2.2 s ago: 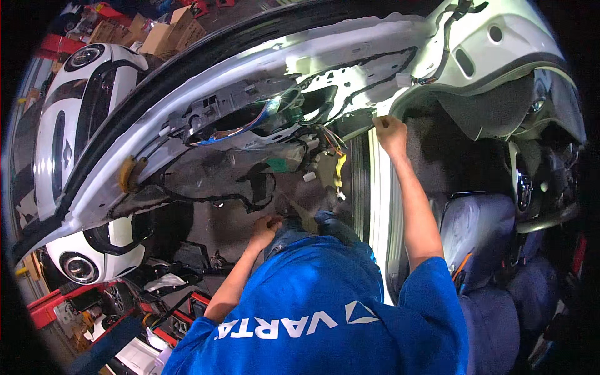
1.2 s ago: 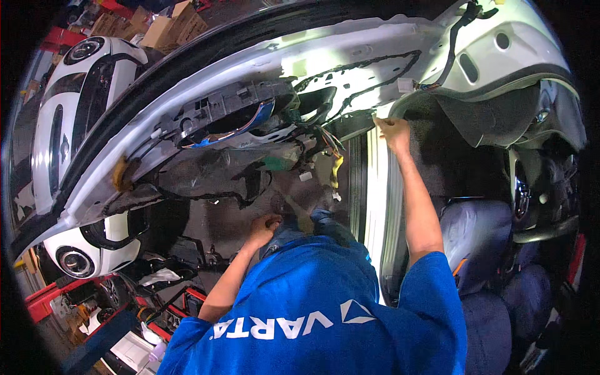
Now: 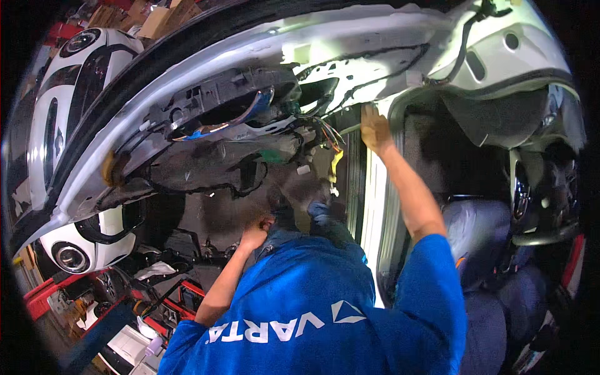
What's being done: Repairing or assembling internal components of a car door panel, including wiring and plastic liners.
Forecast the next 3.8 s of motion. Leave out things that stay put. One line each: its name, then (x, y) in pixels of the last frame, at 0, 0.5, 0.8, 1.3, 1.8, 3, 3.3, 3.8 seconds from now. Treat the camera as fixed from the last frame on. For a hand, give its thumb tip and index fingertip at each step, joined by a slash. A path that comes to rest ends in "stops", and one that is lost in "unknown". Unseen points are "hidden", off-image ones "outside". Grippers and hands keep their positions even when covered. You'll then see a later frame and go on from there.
left hand: (265, 227)/(271, 219) (270, 230)/(277, 224) (268, 221)/(275, 216) (276, 216)/(283, 212) (278, 212)/(283, 207) (253, 217)/(258, 212) (254, 217)/(259, 213) (287, 207)/(293, 205)
right hand: (367, 124)/(362, 110) (375, 115)/(378, 107) (359, 127)/(358, 117) (370, 125)/(371, 115) (361, 124)/(359, 118) (366, 108)/(373, 107) (366, 107)/(374, 111) (381, 117)/(379, 112)

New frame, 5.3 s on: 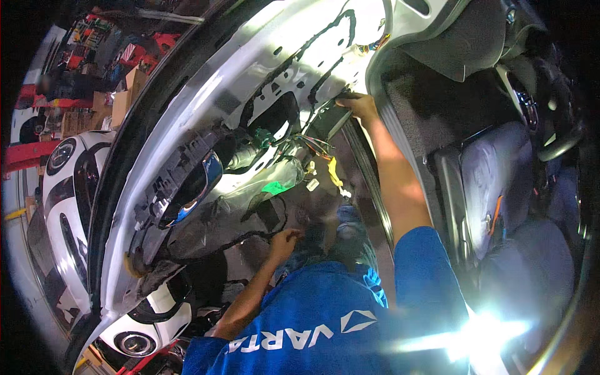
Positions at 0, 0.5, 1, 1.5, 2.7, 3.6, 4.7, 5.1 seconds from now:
left hand: (295, 237)/(299, 231) (292, 239)/(297, 233) (297, 235)/(300, 230) (312, 228)/(315, 225) (305, 237)/(307, 233) (292, 239)/(296, 234) (305, 243)/(309, 233) (285, 290)/(277, 265)
right hand: (341, 103)/(342, 99) (361, 102)/(357, 94) (344, 125)/(339, 110) (334, 131)/(332, 123) (352, 114)/(341, 102) (343, 125)/(337, 102) (343, 230)/(335, 235) (300, 299)/(293, 289)

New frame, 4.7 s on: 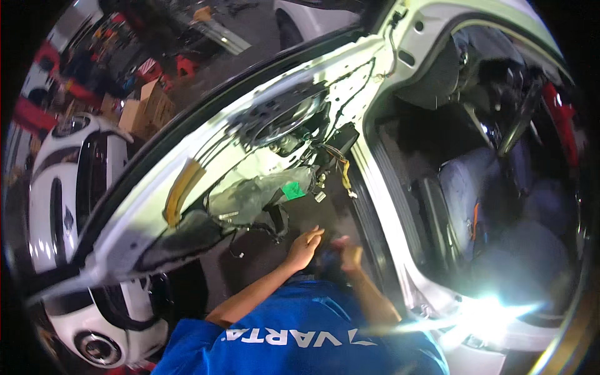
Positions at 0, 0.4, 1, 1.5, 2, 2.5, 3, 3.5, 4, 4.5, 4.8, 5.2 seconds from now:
translucent plastic door liner with green tape: (239, 204) (239, 204) (239, 204) (218, 206) (211, 215) (217, 211) (208, 213) (206, 215) (217, 208) (221, 204) (225, 197) (235, 200)
left hand: (318, 237)/(320, 231) (305, 270)/(299, 246) (271, 289)/(276, 280) (183, 299)/(182, 291) (191, 228)/(203, 222) (195, 219)/(198, 214) (196, 227)/(198, 221) (193, 231)/(191, 228) (188, 257)/(186, 249) (210, 251)/(205, 232) (252, 233)/(245, 214) (239, 185)/(244, 175)
right hand: (346, 236)/(338, 242) (314, 288)/(304, 284) (305, 345)/(290, 341) (201, 201)/(219, 177) (210, 216)/(207, 208) (213, 228)/(220, 214) (216, 233)/(214, 227) (216, 232)/(213, 228) (219, 239)/(213, 235) (285, 228)/(292, 218) (260, 232)/(252, 229) (305, 177)/(301, 174)

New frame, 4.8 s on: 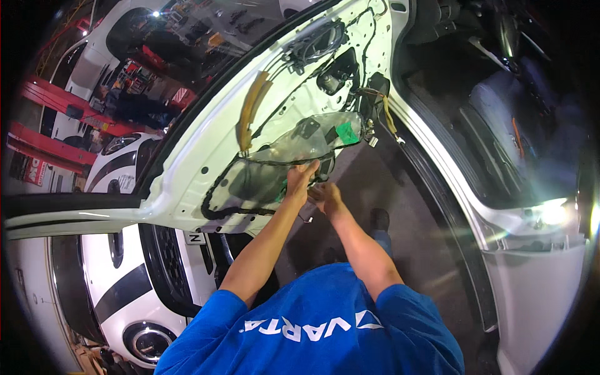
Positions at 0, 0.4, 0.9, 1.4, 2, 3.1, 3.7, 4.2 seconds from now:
translucent plastic door liner with green tape: (286, 161) (296, 158) (291, 140) (284, 162) stops
left hand: (317, 163)/(308, 155) (299, 113)/(301, 109) (294, 145)/(297, 142) (328, 183)/(330, 182) (409, 346)/(414, 335) (447, 311)/(448, 307) outside/(396, 372) outside
right hand: (324, 179)/(317, 180) (354, 116)/(349, 115) (350, 76)/(351, 82) (390, 145)/(381, 146) (295, 257)/(303, 265) outside outside outside

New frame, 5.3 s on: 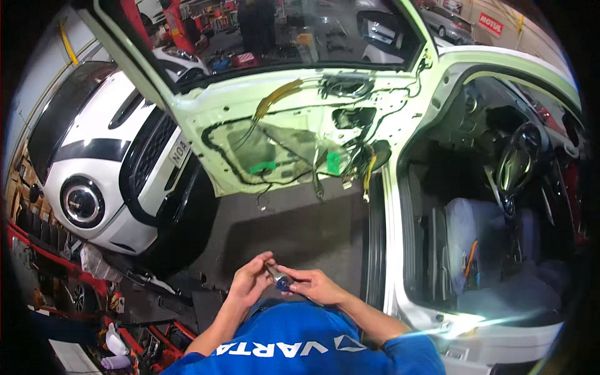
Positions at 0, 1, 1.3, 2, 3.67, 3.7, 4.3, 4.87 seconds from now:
translucent plastic door liner with green tape: (281, 152) (283, 154) (280, 152) (277, 147) (298, 146) (298, 146) (276, 147) (276, 147)
chrome ratchet wrench: (283, 282) (282, 182) (288, 167) (286, 160) hidden hidden (295, 164) (302, 164)
left hand: (259, 259)/(269, 254) (293, 114)/(296, 116) (287, 124)/(297, 124) (269, 176)/(275, 157) (291, 133)/(305, 127) (288, 136)/(301, 130) (285, 163)/(289, 144) (304, 161)/(307, 163)
right hand: (291, 288)/(281, 267) (295, 159)/(293, 162) (295, 148)/(297, 151) (297, 146)/(295, 150) (317, 147)/(317, 147) (317, 148)/(316, 147) (320, 147)/(315, 149) (312, 151)/(312, 153)

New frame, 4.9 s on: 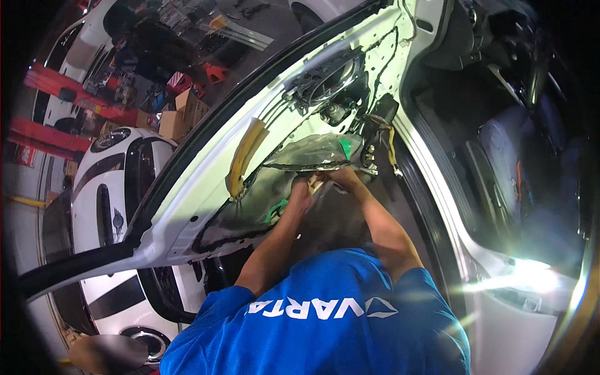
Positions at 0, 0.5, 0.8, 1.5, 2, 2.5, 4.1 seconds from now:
chrome ratchet wrench: (315, 186) (311, 189) (314, 244) (317, 364) outside outside hidden
slim metal socket extension: hidden hidden hidden hidden (323, 339) (349, 320) hidden
left hand: (313, 176)/(317, 174) (298, 181)/(300, 174) (305, 232)/(305, 227) (320, 370)/(309, 368) outside outside (320, 182)/(321, 176)
right hand: (319, 171)/(320, 170) (318, 175)/(320, 174) (335, 169)/(329, 161) (304, 356)/(311, 358) (322, 341)/(328, 337) (351, 320)/(356, 318) (342, 174)/(343, 169)

